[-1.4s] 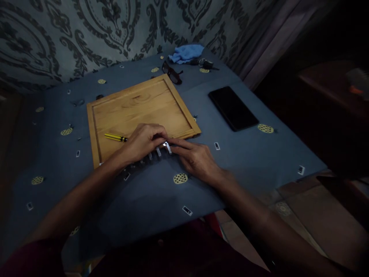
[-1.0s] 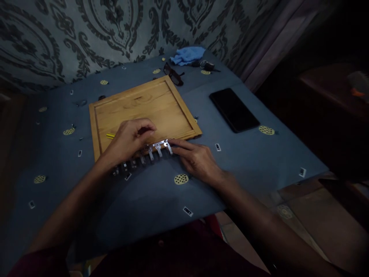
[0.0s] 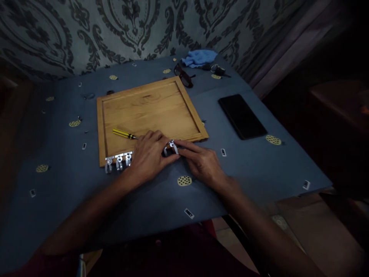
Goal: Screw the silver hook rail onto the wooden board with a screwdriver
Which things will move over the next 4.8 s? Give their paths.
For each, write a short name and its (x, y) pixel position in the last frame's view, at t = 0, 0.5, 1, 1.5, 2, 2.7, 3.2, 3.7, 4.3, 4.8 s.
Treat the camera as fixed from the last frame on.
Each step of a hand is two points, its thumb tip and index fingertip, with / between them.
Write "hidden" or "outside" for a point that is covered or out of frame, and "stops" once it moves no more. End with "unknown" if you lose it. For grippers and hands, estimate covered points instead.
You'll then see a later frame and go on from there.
yellow and black screwdriver: (127, 135) (127, 135) (120, 132) (194, 95) (192, 119) (186, 122) (183, 123) (186, 122) (172, 125) (170, 124)
right hand: (185, 154)/(169, 150) (160, 133)/(152, 116) (123, 134)/(119, 130) (195, 78)/(196, 84) (194, 112)/(196, 109) (187, 116)/(189, 112) (183, 119)/(185, 116) (186, 116)/(192, 114) (169, 121)/(166, 115) (162, 124)/(164, 114)

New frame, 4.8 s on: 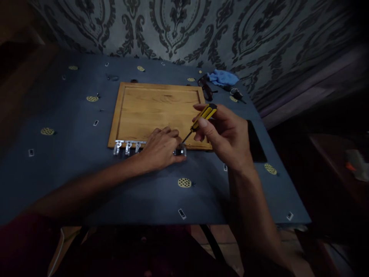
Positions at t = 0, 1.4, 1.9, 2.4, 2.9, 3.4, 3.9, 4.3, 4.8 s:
yellow and black screwdriver: (198, 123) (210, 120) (204, 123) (203, 123) (203, 125) (204, 126) (216, 123) (208, 125) (205, 128)
right hand: (194, 120)/(194, 113) (192, 126)/(199, 124) (187, 130)/(196, 129) (197, 123)/(193, 122) (201, 124)/(196, 116) (198, 126)/(198, 121) (210, 116)/(214, 124) (200, 121)/(206, 128) (196, 129)/(195, 126)

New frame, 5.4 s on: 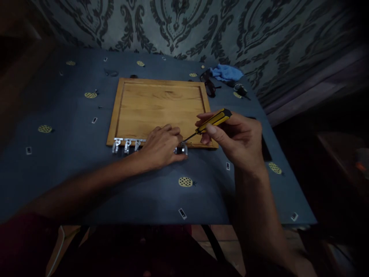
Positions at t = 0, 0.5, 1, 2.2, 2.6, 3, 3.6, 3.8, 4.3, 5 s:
yellow and black screwdriver: (208, 125) (219, 120) (211, 123) (206, 126) (214, 123) (210, 123) (207, 125) (209, 125) stops
right hand: (200, 127)/(198, 120) (209, 114)/(211, 120) (202, 117)/(206, 123) (192, 128)/(206, 128) (205, 117)/(217, 124) (196, 122)/(214, 126) (203, 122)/(201, 120) (201, 124)/(204, 121) (196, 124)/(205, 126) (202, 117)/(209, 125)

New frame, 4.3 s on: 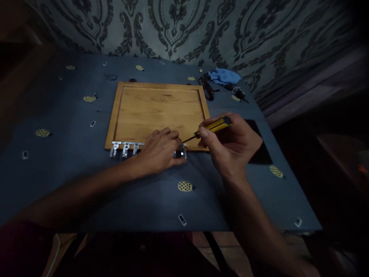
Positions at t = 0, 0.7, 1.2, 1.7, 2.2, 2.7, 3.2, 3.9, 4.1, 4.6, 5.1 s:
yellow and black screwdriver: (207, 129) (209, 128) (205, 126) (207, 128) (220, 127) (208, 128) (206, 129) (206, 131) (220, 127) (209, 129) (205, 133)
right hand: (195, 128)/(204, 130) (201, 121)/(208, 129) (201, 125)/(201, 120) (204, 127)/(204, 116) (210, 119)/(223, 127) (196, 125)/(211, 129) (200, 128)/(201, 123) (196, 130)/(209, 131) (211, 121)/(224, 128) (196, 126)/(213, 128) (191, 135)/(202, 130)

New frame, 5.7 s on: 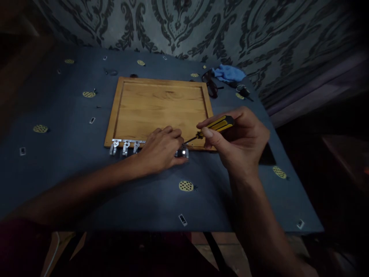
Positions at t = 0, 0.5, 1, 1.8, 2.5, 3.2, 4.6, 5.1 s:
right hand: (197, 129)/(210, 126) (198, 124)/(211, 128) (194, 126)/(210, 131) (200, 125)/(204, 125) (201, 124)/(216, 127) (195, 126)/(210, 127) (208, 122)/(217, 125) (202, 126)/(210, 129)

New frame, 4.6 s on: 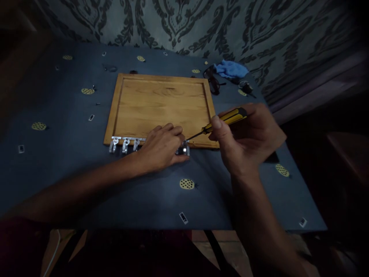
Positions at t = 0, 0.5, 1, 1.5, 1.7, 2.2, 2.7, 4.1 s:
yellow and black screwdriver: (217, 125) (213, 127) (209, 130) (211, 127) (214, 128) (213, 129) (212, 126) (228, 121)
right hand: (210, 118)/(220, 121) (205, 122)/(212, 126) (199, 130)/(202, 130) (203, 125)/(205, 116) (202, 125)/(209, 124) (200, 127)/(206, 124) (202, 127)/(205, 121) (223, 112)/(223, 116)

